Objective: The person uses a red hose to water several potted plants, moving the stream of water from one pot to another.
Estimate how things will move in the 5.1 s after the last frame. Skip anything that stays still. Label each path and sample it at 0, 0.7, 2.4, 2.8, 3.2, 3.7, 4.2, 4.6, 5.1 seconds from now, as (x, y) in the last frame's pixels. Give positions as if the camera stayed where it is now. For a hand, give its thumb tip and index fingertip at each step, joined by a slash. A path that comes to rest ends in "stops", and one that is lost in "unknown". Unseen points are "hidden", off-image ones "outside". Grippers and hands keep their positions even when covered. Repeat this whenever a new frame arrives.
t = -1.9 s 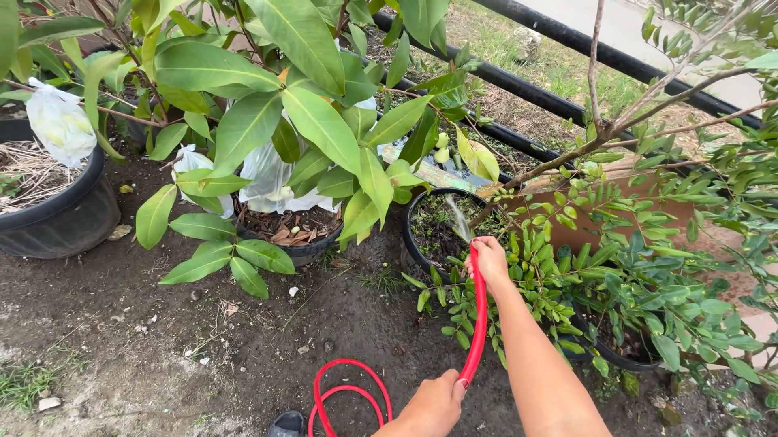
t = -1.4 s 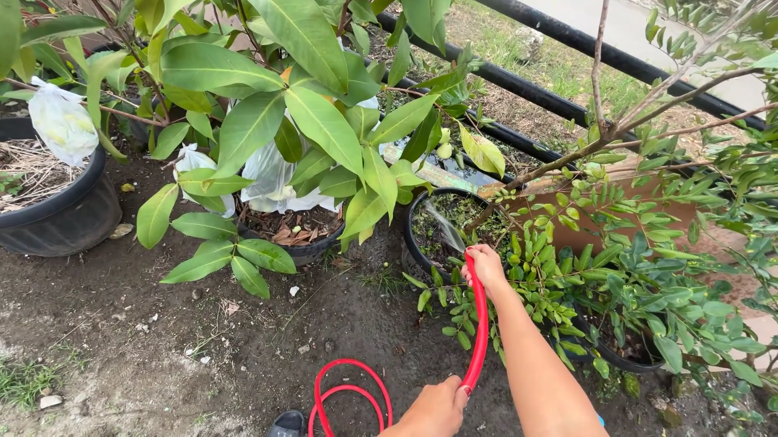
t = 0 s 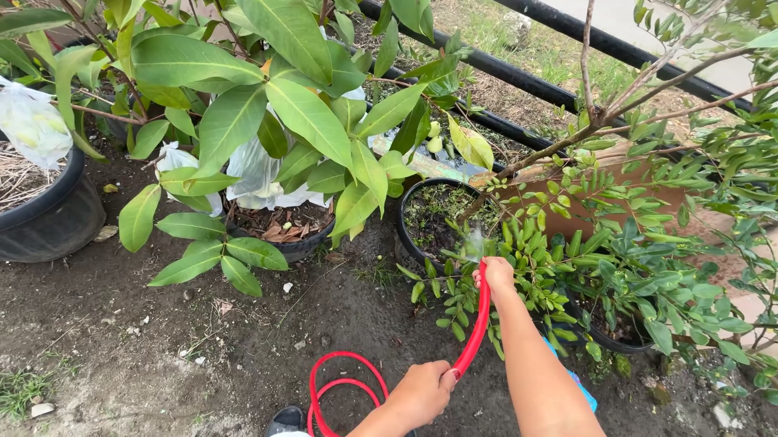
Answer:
red garden hose: (481, 323) (464, 314) (320, 300) (323, 285) (308, 295) (328, 312) (336, 319) (334, 318) (319, 317)
left hand: (453, 372)/(450, 388) (422, 358)/(416, 380) unknown
right hand: (485, 257)/(484, 258) (501, 240)/(502, 244) (267, 232)/(267, 234) (259, 213)/(262, 217) (275, 232)/(277, 234) (315, 246)/(317, 247) (332, 252)/(335, 253) (336, 250)/(339, 253) (316, 252)/(319, 254)

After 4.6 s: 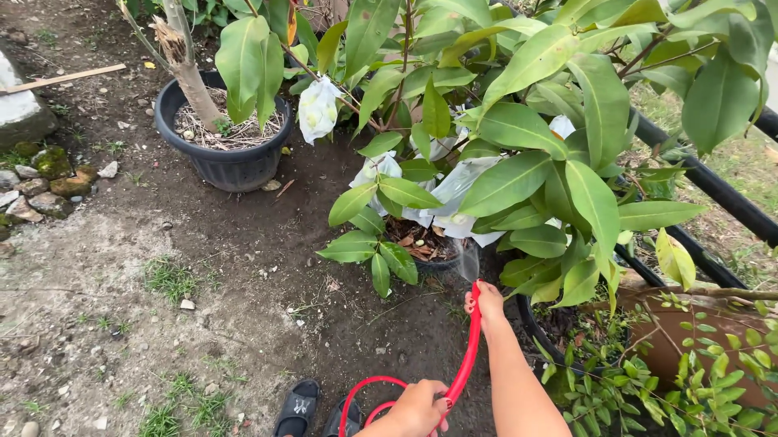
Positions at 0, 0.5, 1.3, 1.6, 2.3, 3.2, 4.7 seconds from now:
red garden hose: (472, 350) (456, 341) (447, 332) (456, 333) (457, 336) (456, 336) (471, 330)
left hand: (448, 401)/(452, 400) (437, 395)/(441, 394) (430, 381)/(434, 379) (436, 383)/(439, 380) (437, 386)/(439, 381) (438, 388)/(441, 385) (476, 378)/(477, 374)
right hand: (479, 280)/(479, 283) (461, 274)/(461, 276) (450, 264)/(450, 266) (463, 268)/(464, 270) (465, 270)/(464, 272) (460, 270)/(460, 273) (438, 250)/(437, 255)

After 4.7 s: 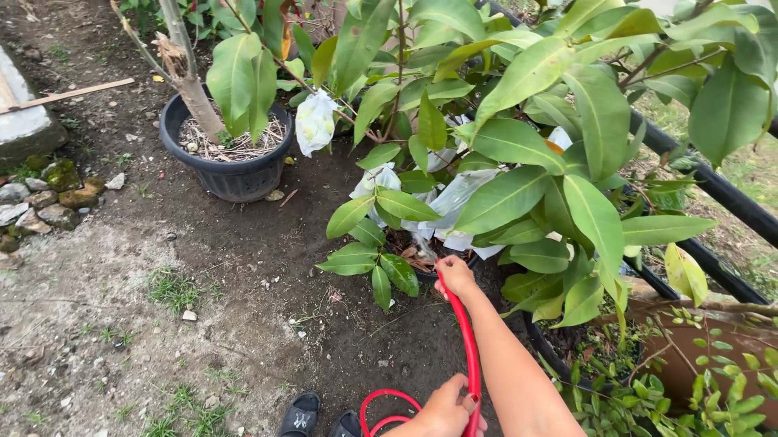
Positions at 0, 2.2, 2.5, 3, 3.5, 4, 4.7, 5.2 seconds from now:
red garden hose: (470, 345) (447, 291) (449, 279) (446, 320) (447, 335) (435, 338) (429, 338) (413, 316)
left hand: (475, 395)/(477, 391) (409, 234)/(413, 235) (343, 247)/(349, 249) (260, 265)/(262, 271) (392, 301)/(401, 300) (422, 362)/(429, 359) (420, 352)/(424, 348) (408, 329)/(409, 343)
right hand: (438, 262)/(437, 266) (457, 323)/(444, 324) (453, 288)/(439, 290) (451, 295)/(437, 300) (453, 303)/(439, 309) (440, 301)/(426, 305) (437, 299)/(423, 304) (420, 309)/(407, 315)

